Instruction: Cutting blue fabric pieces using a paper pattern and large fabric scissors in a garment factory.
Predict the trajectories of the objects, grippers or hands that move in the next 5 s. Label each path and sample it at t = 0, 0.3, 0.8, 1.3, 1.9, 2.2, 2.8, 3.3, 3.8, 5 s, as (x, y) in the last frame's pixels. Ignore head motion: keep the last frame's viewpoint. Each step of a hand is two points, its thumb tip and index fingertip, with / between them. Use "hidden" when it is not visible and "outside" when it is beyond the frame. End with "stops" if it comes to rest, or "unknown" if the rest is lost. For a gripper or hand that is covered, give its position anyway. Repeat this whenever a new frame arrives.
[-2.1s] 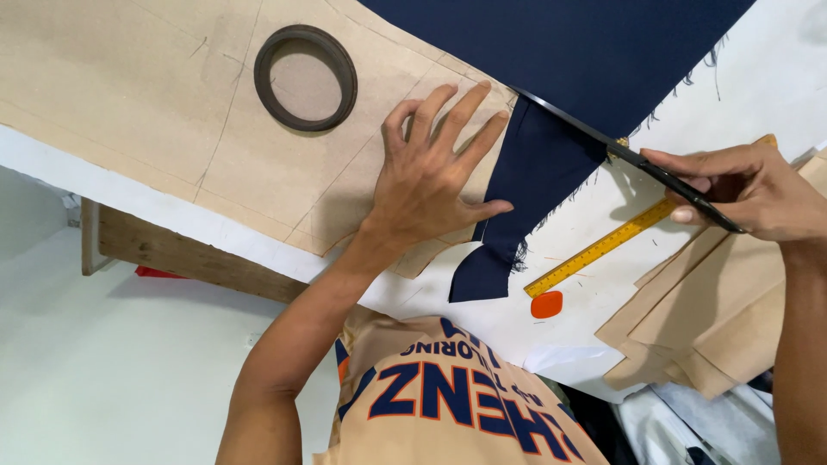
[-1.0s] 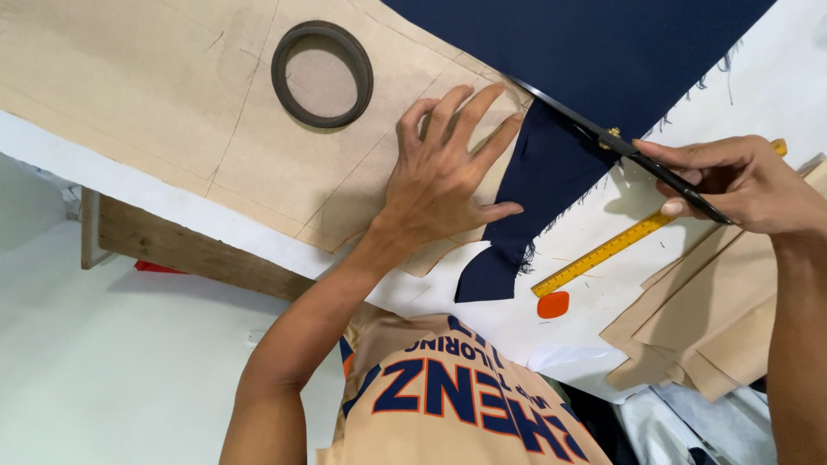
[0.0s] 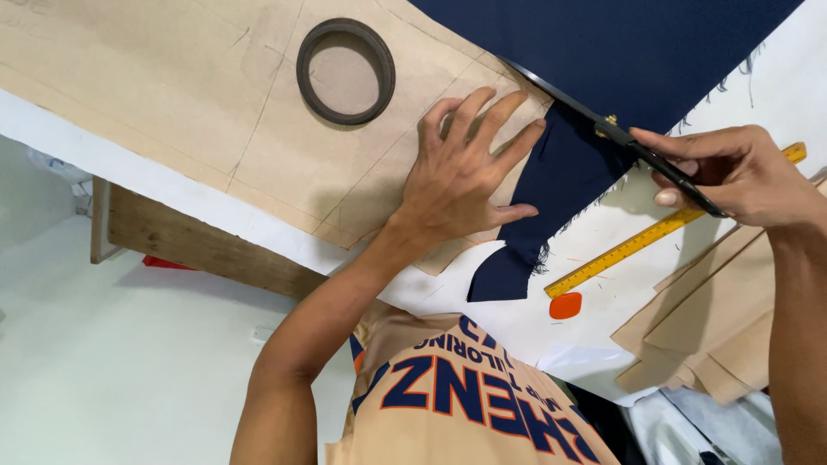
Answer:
large black fabric scissors: (615, 133) (611, 129) (605, 123) (602, 115) (580, 110) (583, 112) (566, 106) (553, 103) (539, 99) (509, 86)
left hand: (532, 213)/(539, 125) (535, 215)/(538, 125) (527, 198)/(527, 130) (459, 142)/(450, 74) (447, 150)/(439, 69) (447, 150)/(439, 68) (446, 152)/(443, 66) (447, 162)/(434, 62) (406, 110)/(388, 17) (405, 98)/(372, 22)
right hand: (658, 202)/(638, 135) (654, 195)/(633, 134) (651, 192)/(631, 125) (653, 186)/(624, 118) (631, 180)/(604, 115) (634, 183)/(612, 113) (611, 180)/(590, 108) (597, 183)/(579, 109) (570, 188)/(561, 107) (526, 177)/(531, 94)

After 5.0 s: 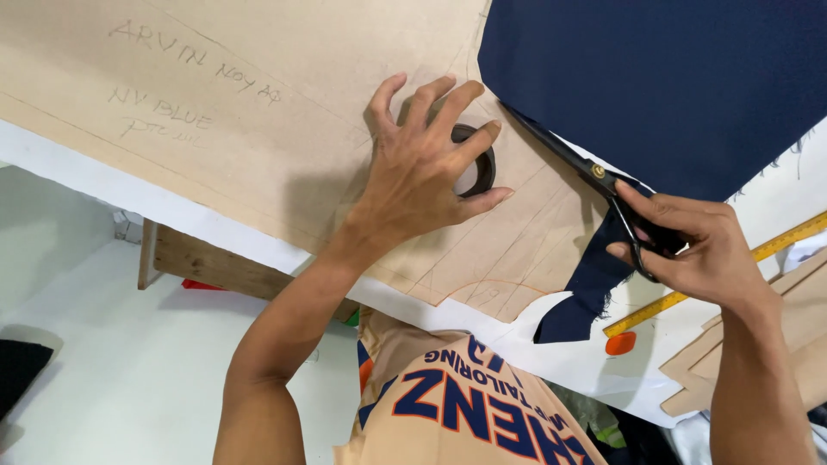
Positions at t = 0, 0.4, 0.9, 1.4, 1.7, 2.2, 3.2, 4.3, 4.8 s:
large black fabric scissors: (594, 173) (584, 174) (569, 175) (558, 181) (546, 180) (531, 187) (525, 186) (524, 194) (507, 189)
dark plain metal ring weight: (456, 163) (456, 163) (456, 163) (456, 163) (456, 163) (456, 163) (403, 116) (345, 52) (345, 52)
left hand: (511, 190)/(488, 133) (515, 195)/(487, 131) (451, 93)/(462, 81) (458, 98)/(462, 77) (456, 98)/(458, 76) (457, 97)/(459, 78) (424, 159)/(404, 64) (438, 117)/(455, 60) (438, 116)/(459, 55)
right hand: (611, 251)/(617, 182) (603, 248)/(604, 186) (573, 250)/(588, 188) (561, 248)/(575, 194) (541, 248)/(562, 196) (516, 255)/(541, 206) (510, 252)/(536, 202) (509, 262)/(535, 212) (494, 256)/(516, 209)

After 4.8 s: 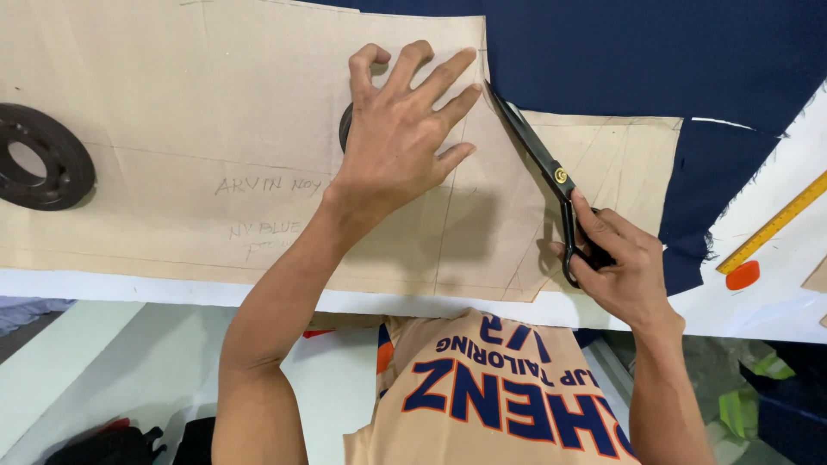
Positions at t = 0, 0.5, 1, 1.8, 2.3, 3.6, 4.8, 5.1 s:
large black fabric scissors: (558, 177) (543, 184) (530, 182) (512, 178) (507, 168) (503, 145) (638, 20) (644, 11)
left hand: (472, 145)/(471, 89) (475, 147)/(473, 74) stops
right hand: (569, 241)/(574, 194) (532, 250)/(556, 202) (536, 251)/(542, 203) (499, 246)/(517, 200) (486, 235)/(513, 190) (478, 218)/(508, 168) (717, 74)/(656, 11) (730, 63)/outside

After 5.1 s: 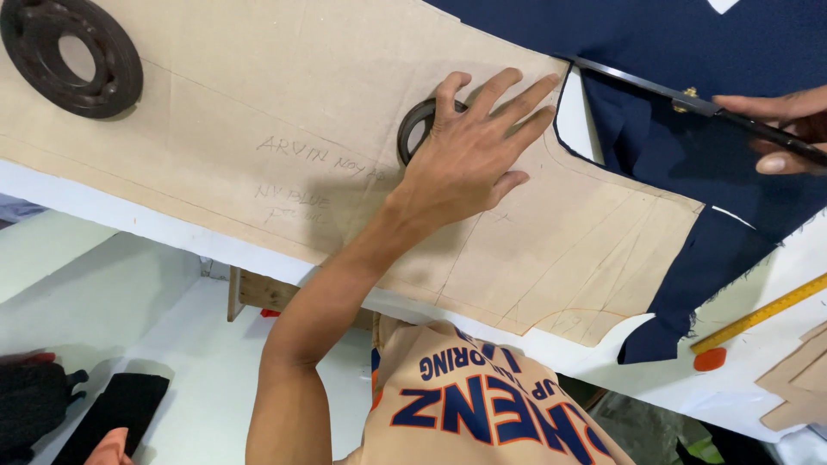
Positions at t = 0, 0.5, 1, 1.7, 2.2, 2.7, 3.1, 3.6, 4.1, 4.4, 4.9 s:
large black fabric scissors: (694, 103) (681, 97) (666, 94) (646, 85) (635, 88) (611, 85) (586, 83) (566, 78) (548, 64) (544, 61) (524, 49)
left hand: (520, 176)/(550, 113) (522, 176)/(551, 112) (522, 175)/(548, 110) (506, 145)/(467, 63) (499, 150)/(476, 70) (493, 149)/(472, 72) (489, 153)/(467, 74) (488, 154)/(463, 76) (492, 155)/(433, 81) stops
right hand: (755, 170)/(711, 99) (745, 159)/(700, 94) (733, 161)/(682, 95) (699, 154)/(660, 86) (694, 157)/(655, 87) (666, 155)/(637, 86) (635, 155)/(611, 85) (613, 147)/(590, 78) (602, 138)/(575, 67) (594, 135)/(570, 67) (576, 127)/(550, 59)

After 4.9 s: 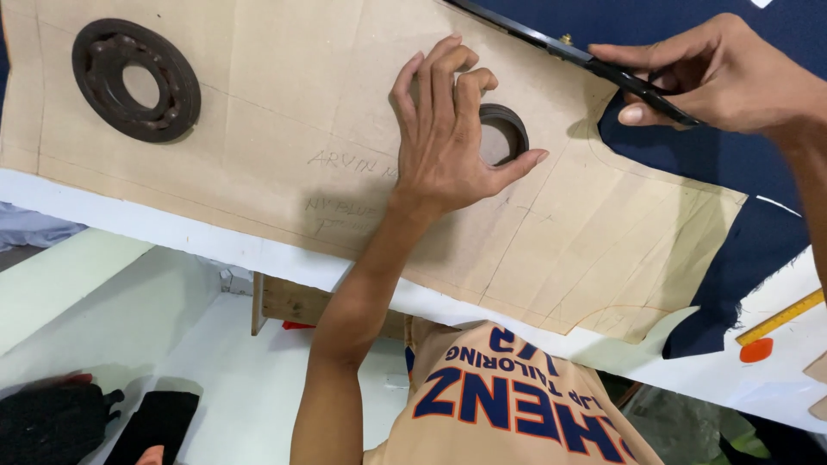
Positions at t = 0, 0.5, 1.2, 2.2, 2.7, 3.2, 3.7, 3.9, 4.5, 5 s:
large black fabric scissors: (569, 52) (552, 41) (534, 28) (797, 183) (784, 382) (775, 391) (819, 418) outside outside outside
large navy fabric sheet: (640, 21) (640, 21) (640, 21) (640, 21) (721, 44) (762, 91) stops
small navy fabric scrap: (737, 269) (737, 269) (737, 269) (737, 269) (737, 269) (740, 274) (747, 313) (698, 448) hidden hidden
left hand: (548, 150)/(487, 88) (546, 148)/(488, 89) (546, 147)/(488, 88) (562, 158)/(499, 101) (743, 141)/(780, 96) (775, 291)/(796, 245) (745, 332)/(758, 328) outside/(673, 455) (553, 456)/(562, 411) (398, 411)/(413, 373)
right hand: (624, 124)/(594, 60) (604, 112)/(574, 43) (588, 97)/(558, 33) (789, 280)/(818, 199) (745, 432)/(775, 385) (738, 438)/(769, 398) (770, 462)/(799, 425) outside/(771, 459) outside outside/(681, 435)

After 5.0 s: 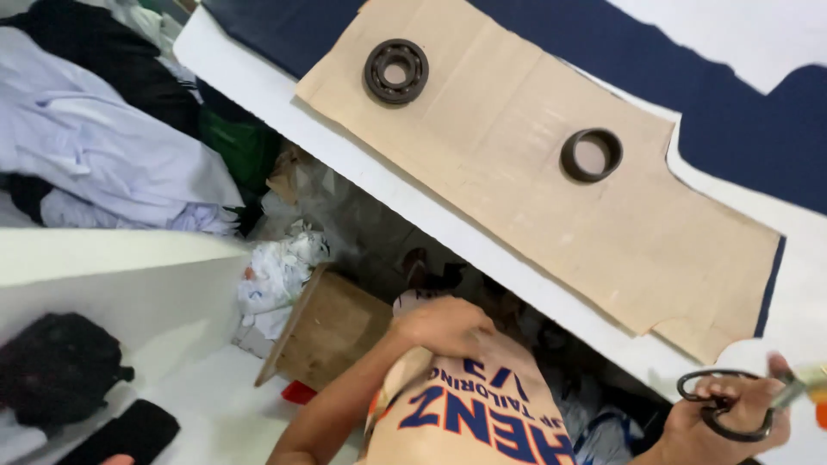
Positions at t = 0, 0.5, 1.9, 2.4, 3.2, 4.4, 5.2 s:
large black fabric scissors: (788, 391) (701, 323) (631, 94) (608, 87) (607, 82) (574, 57) (544, 40)
left hand: (483, 354)/(494, 336) (417, 303)/(412, 298) (283, 89)/(269, 137) (288, 86)/(269, 137) stops
right hand: (772, 381)/(773, 358) (654, 312)/(710, 293) (680, 116)/(654, 99) (652, 110)/(629, 89) (644, 108)/(626, 87) (606, 84)/(592, 58) (575, 70)/(564, 46)

